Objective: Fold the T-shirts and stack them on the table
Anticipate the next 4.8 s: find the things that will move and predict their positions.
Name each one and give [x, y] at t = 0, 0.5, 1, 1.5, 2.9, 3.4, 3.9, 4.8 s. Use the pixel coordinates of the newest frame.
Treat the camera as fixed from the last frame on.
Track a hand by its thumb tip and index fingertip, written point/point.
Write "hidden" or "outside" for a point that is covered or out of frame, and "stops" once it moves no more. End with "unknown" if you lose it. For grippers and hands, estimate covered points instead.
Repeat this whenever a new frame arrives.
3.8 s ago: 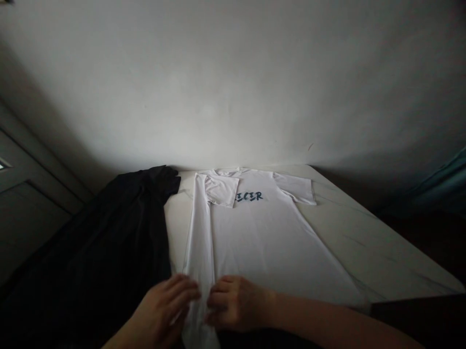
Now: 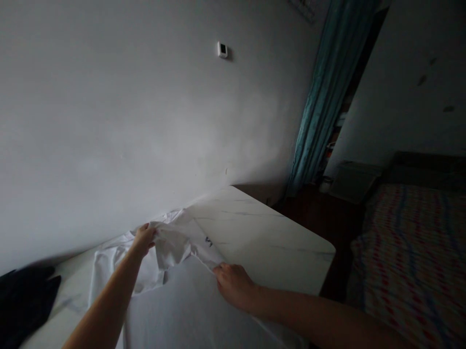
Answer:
white printed T-shirt: [178, 296] [174, 283] [170, 265] [164, 271] [172, 342] [178, 340] [177, 335] [174, 330]
left hand: [157, 229]/[159, 228] [158, 238]/[152, 239] [153, 242]/[152, 244] [139, 251]/[140, 248] [216, 348]/[230, 323] outside/[265, 324] outside [225, 336]/[234, 331]
right hand: [223, 280]/[217, 282] [191, 226]/[187, 226] [180, 214]/[181, 214] [181, 214]/[182, 213] [257, 322]/[256, 307] [263, 329]/[258, 321] outside/[263, 346] [244, 296]/[238, 286]

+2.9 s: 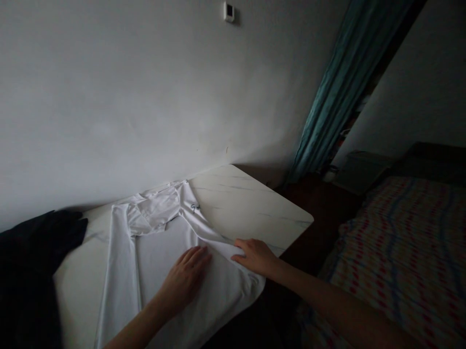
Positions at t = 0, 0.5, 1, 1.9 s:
left hand: [200, 271]/[212, 257] [236, 274]/[240, 260] [209, 301]/[221, 272] [207, 262]/[214, 261]
right hand: [233, 258]/[235, 250] [235, 258]/[233, 254] [237, 273]/[234, 269] [226, 242]/[222, 236]

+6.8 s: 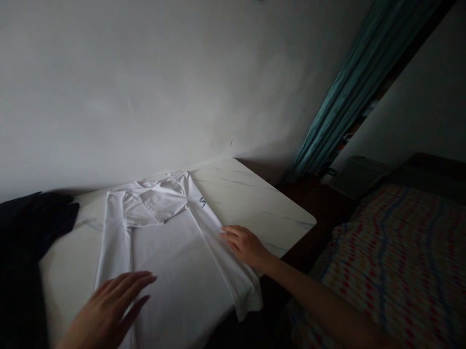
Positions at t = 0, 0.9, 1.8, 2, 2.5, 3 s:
white printed T-shirt: [169, 252] [169, 253] [165, 235] [166, 229] [168, 228] [171, 228]
right hand: [229, 242]/[220, 237] [222, 232]/[225, 232] [176, 190]/[173, 183] [181, 175]/[177, 175] [183, 175]/[181, 176] [174, 191]/[174, 182]

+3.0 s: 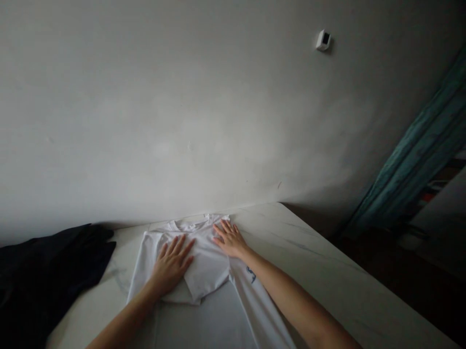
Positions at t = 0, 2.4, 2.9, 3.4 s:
white printed T-shirt: [204, 296] [179, 308] [190, 270] [190, 271]
right hand: [213, 239]/[213, 225] [252, 235]/[244, 239] [222, 214]/[223, 216] unknown

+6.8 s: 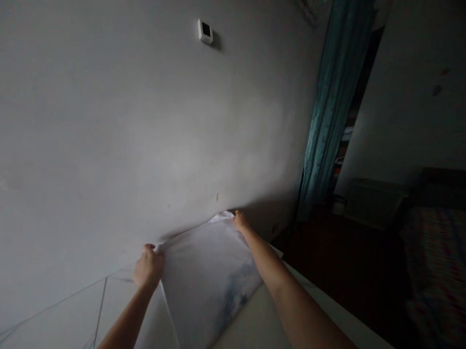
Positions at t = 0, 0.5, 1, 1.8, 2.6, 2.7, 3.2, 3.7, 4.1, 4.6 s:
white printed T-shirt: [211, 276] [218, 271] [197, 311] stops
left hand: [160, 249]/[155, 248] outside/[208, 318] unknown
right hand: [229, 217]/[232, 215] [257, 241]/[258, 238] unknown

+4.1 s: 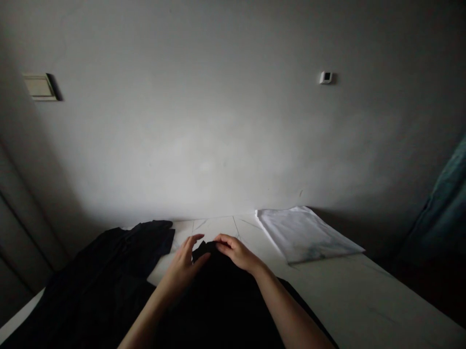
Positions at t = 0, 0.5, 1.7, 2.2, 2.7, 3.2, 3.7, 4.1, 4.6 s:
black T-shirt: [218, 308] [232, 277] [226, 269] [227, 269] [232, 273] [231, 283] [232, 282] [233, 283] [236, 285]
left hand: [207, 255]/[205, 241] [221, 237]/[218, 241] [195, 248]/[198, 237] [203, 234]/[201, 237] [198, 244]/[203, 252] [210, 233]/[204, 239] [222, 247]/[216, 248] [218, 248]/[216, 250] [222, 251]/[216, 252]
right hand: [216, 245]/[213, 247] [241, 224]/[237, 228] [253, 215]/[254, 226] [248, 219]/[248, 225] [255, 216]/[254, 219] [242, 233]/[239, 233] [242, 232]/[241, 233] [235, 248]/[236, 243] [239, 248]/[240, 245]

